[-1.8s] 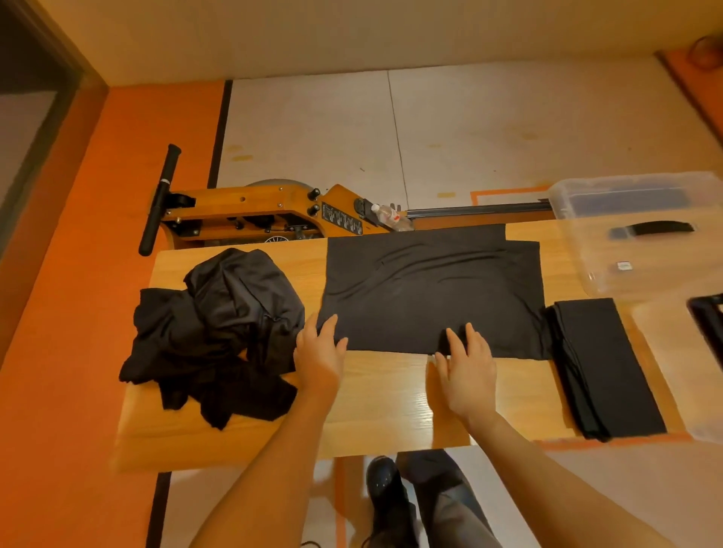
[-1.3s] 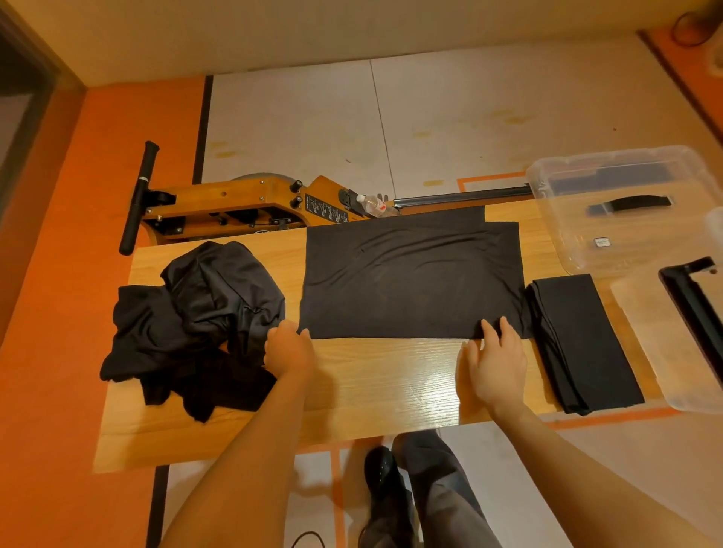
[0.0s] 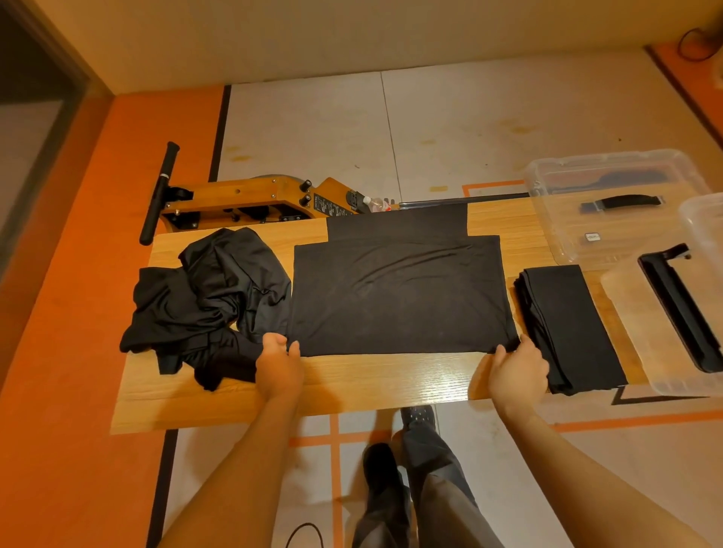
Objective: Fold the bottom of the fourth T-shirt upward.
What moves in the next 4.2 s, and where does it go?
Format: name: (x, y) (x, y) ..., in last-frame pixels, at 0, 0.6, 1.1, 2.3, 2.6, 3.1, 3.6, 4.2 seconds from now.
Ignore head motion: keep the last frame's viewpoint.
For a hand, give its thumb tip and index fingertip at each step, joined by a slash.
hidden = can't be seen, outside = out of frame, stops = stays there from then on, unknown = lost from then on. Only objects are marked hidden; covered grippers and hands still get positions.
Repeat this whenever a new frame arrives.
black T-shirt: (401, 287) (399, 287) (400, 310) (400, 322) (403, 313) (405, 310) (404, 311) (401, 298)
left hand: (291, 343)/(284, 343) (283, 342)/(279, 341) (273, 379)/(265, 377) (305, 297)/(297, 292) (317, 290)/(314, 281) (297, 291)/(299, 288) (295, 278)/(291, 273) (288, 241)/(285, 237)
right hand: (503, 348)/(521, 343) (516, 339)/(518, 338) (535, 370)/(536, 366) (475, 301)/(478, 287) (465, 288)/(463, 272) (497, 285)/(491, 281) (490, 272)/(494, 267) (495, 245)/(501, 237)

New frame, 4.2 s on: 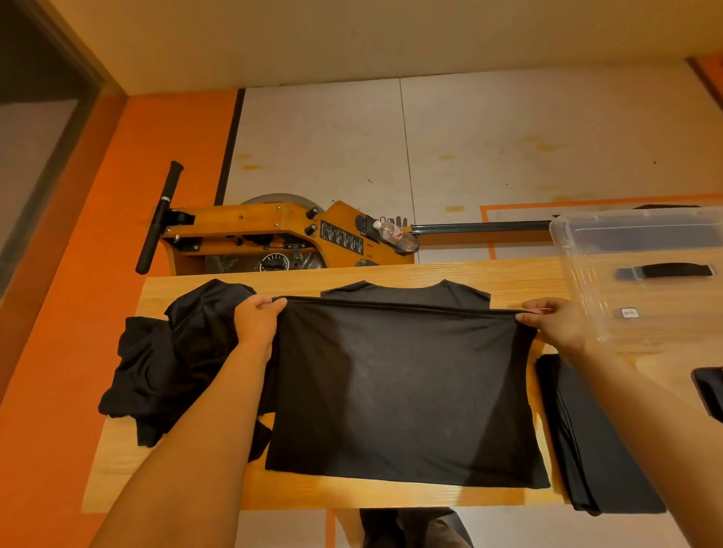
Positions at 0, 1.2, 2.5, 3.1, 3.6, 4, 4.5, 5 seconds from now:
black T-shirt: (404, 382) (406, 368) (408, 368) (407, 372) (406, 375) (406, 374) (405, 373) (406, 346)
left hand: (283, 301)/(280, 296) (294, 279)/(283, 279) (284, 446)/(274, 433) (279, 439)/(274, 437) (275, 441)/(272, 448) (275, 436)/(276, 441) (266, 437)/(281, 418) (281, 366)/(284, 364)
right hand: (515, 317)/(523, 308) (517, 283)/(525, 280) (477, 455)/(489, 431) (519, 468)/(537, 456) (536, 461)/(533, 452) (539, 461)/(544, 450) (535, 458)/(536, 439) (533, 372)/(534, 364)

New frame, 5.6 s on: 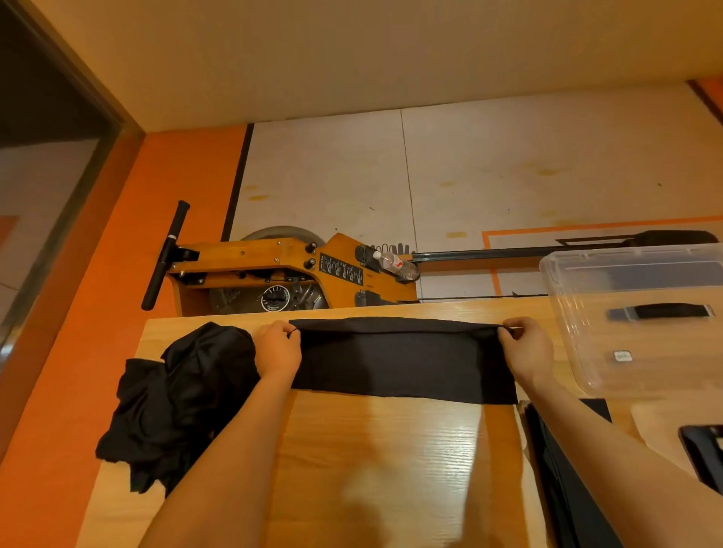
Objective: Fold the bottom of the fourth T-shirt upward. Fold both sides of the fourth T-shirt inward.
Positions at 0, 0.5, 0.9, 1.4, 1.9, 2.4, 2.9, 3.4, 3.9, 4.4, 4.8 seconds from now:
left hand: (292, 329)/(293, 329) (359, 329)/(360, 328) (394, 363)/(393, 355) (391, 368)/(394, 361) (381, 376)/(399, 370) (378, 339)/(388, 340) (390, 324)/(382, 317) (386, 310)/(383, 317) (403, 330)/(389, 315) (395, 303)/(396, 305) (382, 294)/(384, 296)
right hand: (501, 328)/(506, 323) (429, 338)/(436, 334) (407, 363)/(410, 355) (405, 371)/(408, 359) (396, 372)/(405, 365) (409, 369)/(407, 364) (419, 376)/(416, 371) (425, 383)/(423, 380) (423, 380)/(421, 376) (432, 383)/(431, 378) (459, 380)/(462, 372)

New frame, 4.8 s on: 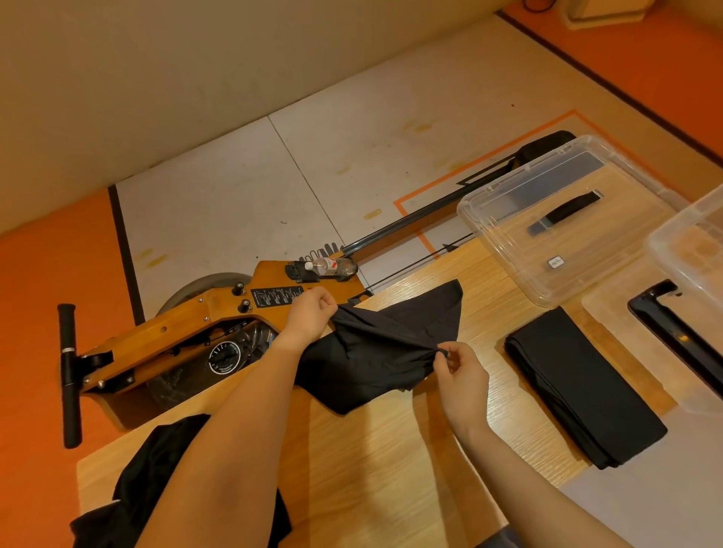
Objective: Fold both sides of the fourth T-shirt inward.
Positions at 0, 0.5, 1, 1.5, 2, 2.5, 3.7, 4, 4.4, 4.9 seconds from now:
black T-shirt: (378, 348) (372, 340) (373, 334) (357, 292) (337, 279) (299, 255) (364, 392) (379, 410) (397, 425) (401, 435)
left hand: (331, 305)/(333, 307) (299, 302)/(319, 305) (299, 314)/(300, 307) (251, 263)/(247, 259) (215, 251)/(212, 245) (178, 243)/(174, 234) (321, 477)/(319, 474) (351, 513)/(348, 509) (373, 533)/(369, 527) (342, 496)/(345, 497)
right hand: (439, 353)/(438, 344) (444, 316)/(442, 306) (448, 289)/(443, 276) (437, 217)/(430, 208) (406, 187)/(397, 179) (365, 167)/(358, 151) (458, 392)/(449, 385) (478, 429)/(469, 426) (496, 457)/(489, 450) (459, 429)/(452, 406)

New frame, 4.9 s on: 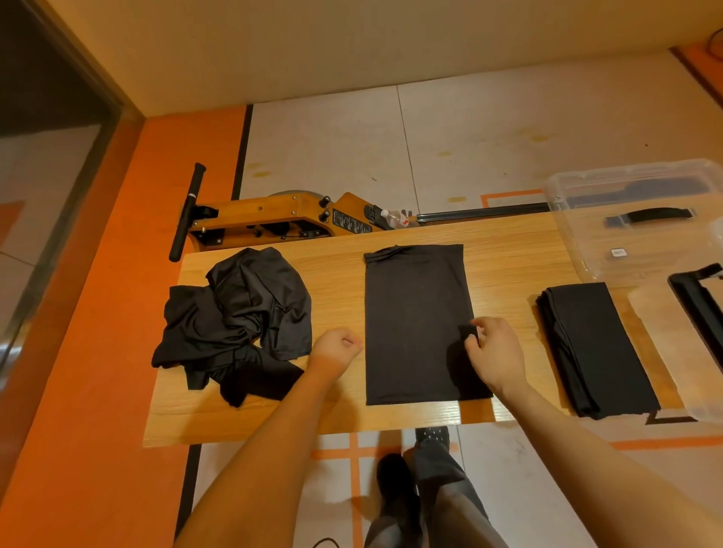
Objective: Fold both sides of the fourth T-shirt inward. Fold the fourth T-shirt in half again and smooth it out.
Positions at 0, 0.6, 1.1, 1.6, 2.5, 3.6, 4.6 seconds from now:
left hand: (358, 344)/(360, 347) (365, 272)/(363, 269) (366, 255)/(365, 259) (370, 256)/(370, 256) (366, 238)/(363, 234) (404, 317)/(389, 289) (386, 412)/(376, 376)
right hand: (471, 334)/(471, 320) (398, 283)/(402, 259) (394, 275)/(401, 266) (395, 276)/(401, 266) (397, 273)/(401, 261) (415, 324)/(425, 300) (459, 405)/(469, 377)

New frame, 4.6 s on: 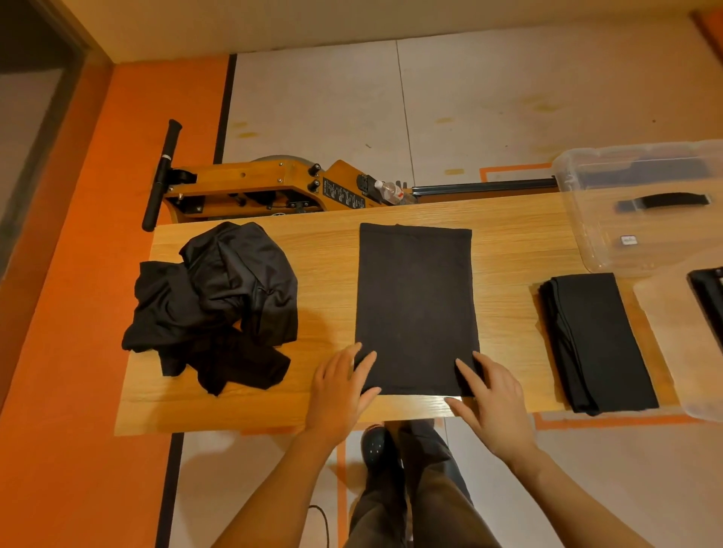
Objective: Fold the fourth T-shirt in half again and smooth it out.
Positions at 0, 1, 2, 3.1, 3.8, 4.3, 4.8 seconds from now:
black T-shirt: (416, 308) (417, 291) (418, 296) (422, 291) stops
left hand: (375, 401)/(366, 364) (363, 342)/(366, 342) (356, 351)/(360, 351) (368, 292)/(366, 296) (368, 288)/(359, 293) (402, 336)/(393, 299) (390, 299)/(379, 266)
right hand: (451, 396)/(462, 367) (477, 345)/(473, 340) (480, 351)/(479, 343) (478, 314)/(481, 317) (484, 307)/(487, 310) (418, 336)/(434, 305) (459, 303)/(471, 289)

